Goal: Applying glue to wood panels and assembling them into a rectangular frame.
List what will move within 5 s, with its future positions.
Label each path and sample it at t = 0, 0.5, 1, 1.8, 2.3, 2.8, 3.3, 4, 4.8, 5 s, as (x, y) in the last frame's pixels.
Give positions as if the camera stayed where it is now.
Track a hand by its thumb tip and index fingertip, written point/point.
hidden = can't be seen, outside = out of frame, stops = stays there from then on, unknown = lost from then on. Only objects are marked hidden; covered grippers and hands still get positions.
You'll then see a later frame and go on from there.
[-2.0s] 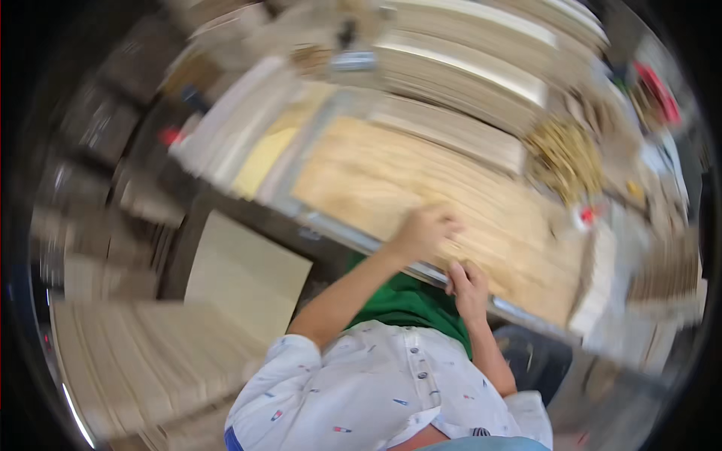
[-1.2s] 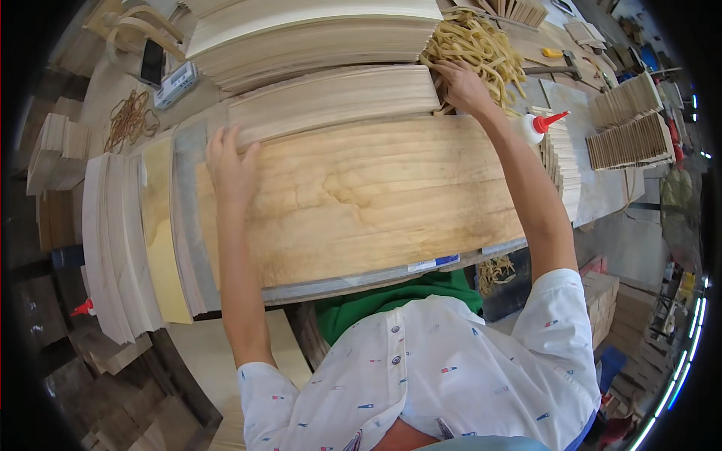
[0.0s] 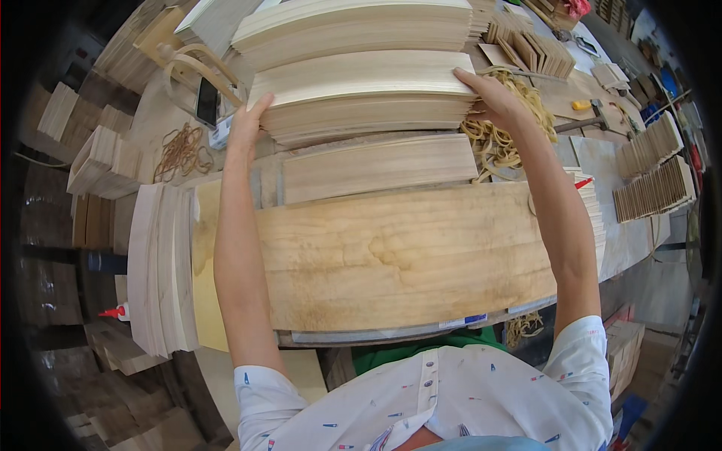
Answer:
thick stack of wood panels: (361, 88) (364, 86) (364, 84) (411, 165) (393, 260) (386, 265) (366, 159) stops
thinner stack of wood panels: (367, 126) (367, 126) (367, 126) (367, 126) (367, 126) (367, 126) (367, 126) (367, 126) (352, 101) (357, 97)
left hand: (270, 95)/(265, 98) (265, 97)/(261, 98) (344, 138)/(318, 91) (326, 211)/(335, 103) (328, 265)/(320, 211) (270, 290)/(279, 275) (247, 170)/(256, 169) (237, 137)/(249, 141) (280, 110)/(288, 116) (282, 99)/(289, 106)
right hand: (457, 71)/(459, 85) (457, 65)/(457, 76) (461, 62)/(457, 77) (551, 165)/(528, 100) (494, 224)/(480, 196) (499, 218)/(484, 212) (483, 123)/(470, 128) (469, 88)/(463, 93) (450, 97)/(451, 100) (453, 97)/(455, 98)

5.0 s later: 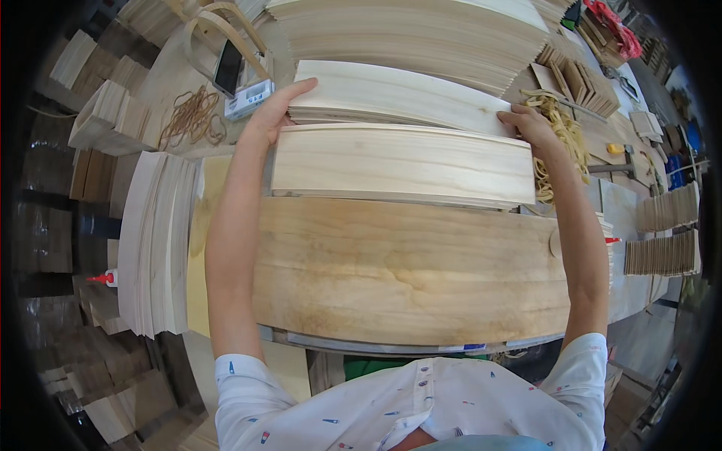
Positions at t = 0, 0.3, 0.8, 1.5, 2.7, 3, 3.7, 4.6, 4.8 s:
thinner stack of wood panels: (404, 97) (409, 87) (425, 39) (420, 314) (421, 145) (430, 154) (404, 161) stops
darker grooved wood panel: hidden hidden hidden hidden hidden hidden (413, 102) (414, 234) (414, 234)
pale grooved wood panel: hidden hidden hidden hidden hidden hidden (423, 137) (433, 321) (426, 324)
left hand: (314, 81)/(321, 89) (317, 53)/(320, 60) outside (276, 370)/(270, 379) (278, 128)/(284, 126) (304, 153)/(261, 84) (304, 166)/(332, 82) (355, 327)/(370, 289) (350, 340)/(354, 299)
right hand: (499, 115)/(499, 115) (512, 109)/(508, 111) (573, 104)/(554, 110) (572, 238)/(546, 218) (546, 153)/(526, 148) (538, 167)/(563, 118) (525, 177)/(509, 99) (499, 330)/(508, 289) (491, 340)/(510, 299)

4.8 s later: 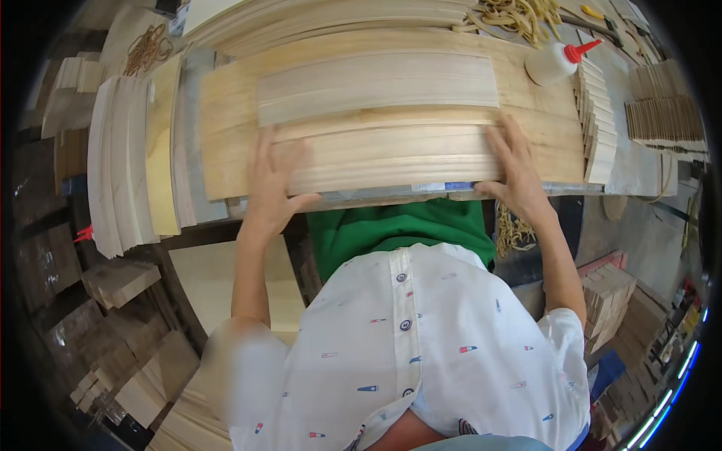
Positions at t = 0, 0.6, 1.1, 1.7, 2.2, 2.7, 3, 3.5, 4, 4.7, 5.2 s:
pale grooved wood panel: (389, 156) (392, 141) (391, 136) (384, 140) stops
white glue bottle with red nozzle: (552, 63) (552, 63) (552, 63) (546, 57) (539, 74) (409, 89) (410, 79) (476, 28) (460, 21) (409, 17) (324, 17)
left hand: (311, 200)/(301, 141) (297, 186)/(266, 119) (303, 181)/(271, 116) (294, 177)/(248, 129) (403, 148)/(379, 96) (421, 109)/(392, 76) (411, 94)/(371, 71) (401, 145)/(372, 92) (368, 161)/(348, 102) (355, 173)/(340, 109) (353, 174)/(337, 110)
right hand: (483, 187)/(493, 127) (486, 167)/(504, 106) (488, 164)/(502, 102) (530, 77)/(546, 59) (527, 89)/(534, 59) (466, 100)/(438, 67) (461, 77)/(421, 72) (500, 26)/(474, 12) (478, 18)/(457, 11) (420, 16)/outside (320, 27)/outside

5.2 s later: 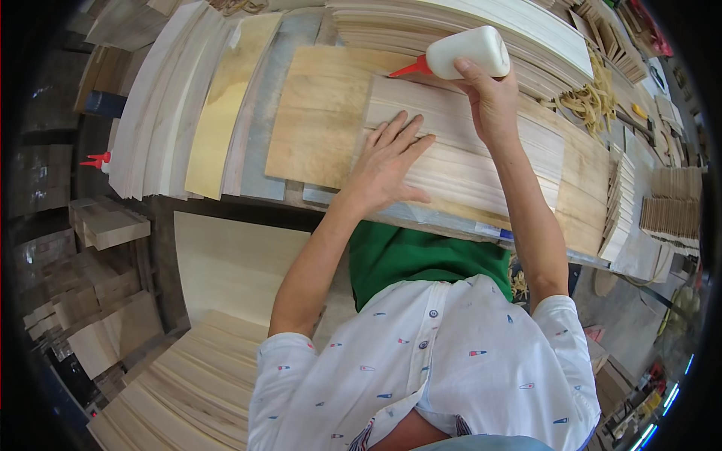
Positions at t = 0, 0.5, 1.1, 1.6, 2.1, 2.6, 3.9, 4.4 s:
white glue bottle with red nozzle: (465, 54) (444, 50) (468, 57) (543, 95) (602, 139) (622, 163) (452, 104) (546, 148)
left hand: (423, 199)/(431, 137) (423, 200)/(433, 137) (422, 200)/(431, 137) (420, 199)/(430, 139) (411, 199)/(422, 138) (407, 198)/(419, 129) (375, 188)/(365, 103) (369, 183)/(359, 104)
right hand: (459, 61)/(473, 40) (436, 57)/(454, 36) (461, 66)/(478, 42) (539, 101)/(552, 80) (599, 145)/(610, 127) (625, 165)/(625, 150) (444, 119)/(459, 85) (542, 160)/(558, 129)

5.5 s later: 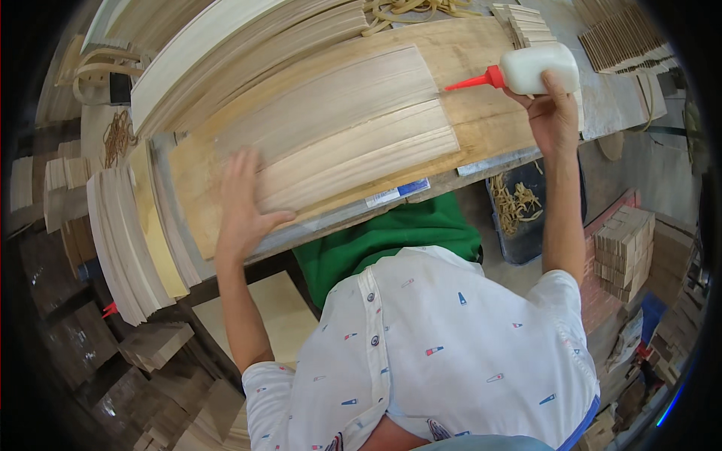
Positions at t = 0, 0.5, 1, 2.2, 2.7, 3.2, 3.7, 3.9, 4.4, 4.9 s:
white glue bottle with red nozzle: (537, 70) (498, 53) (495, 54) (530, 132) (546, 133) (262, 113) (200, 184) (199, 180) (199, 122) (188, 111)
left hand: (287, 215)/(252, 150) (318, 205)/(293, 131) (318, 205)/(294, 131) (314, 198)/(293, 129) (342, 197)/(316, 135) (358, 184)/(322, 138) (358, 178)/(316, 132) stops
right hand: (542, 75)/(534, 54) (504, 50)/(502, 42) (501, 52)/(499, 44) (539, 137)/(540, 120) (555, 146)/(548, 120) (253, 128)/(245, 96) (201, 195)/(193, 172) (205, 194)/(194, 174) (200, 128)/(191, 118) (191, 128)/(176, 101)

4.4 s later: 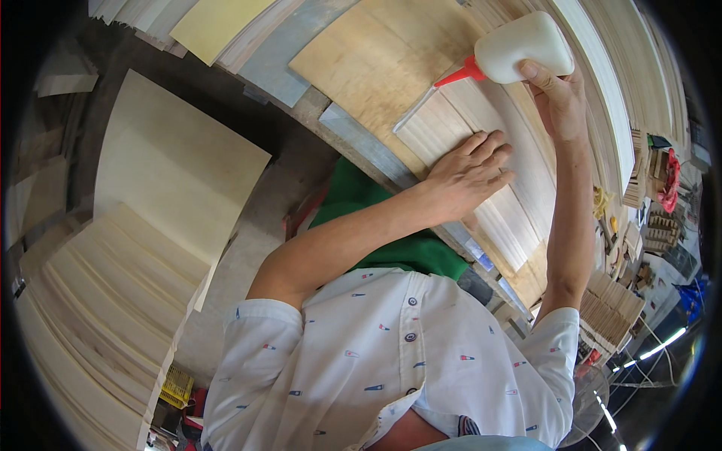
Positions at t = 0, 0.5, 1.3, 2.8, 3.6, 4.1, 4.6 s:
white glue bottle with red nozzle: (521, 50) (542, 44) (597, 240) (576, 260) stops
thin yellow stained board: (220, 25) (220, 25) (220, 25) (494, 148) (534, 192) (528, 184) (522, 178)
left hand: (477, 215)/(509, 171) (475, 216)/(508, 171) (465, 217)/(508, 169) (372, 147)/(455, 87) (450, 79)/(462, 55) (442, 75)/(449, 54) (446, 86)/(449, 66)
right hand: (530, 64)/(526, 41) (537, 58)/(549, 29) (613, 251)/(605, 226) (571, 253)/(578, 231) (549, 242)/(550, 234) stops

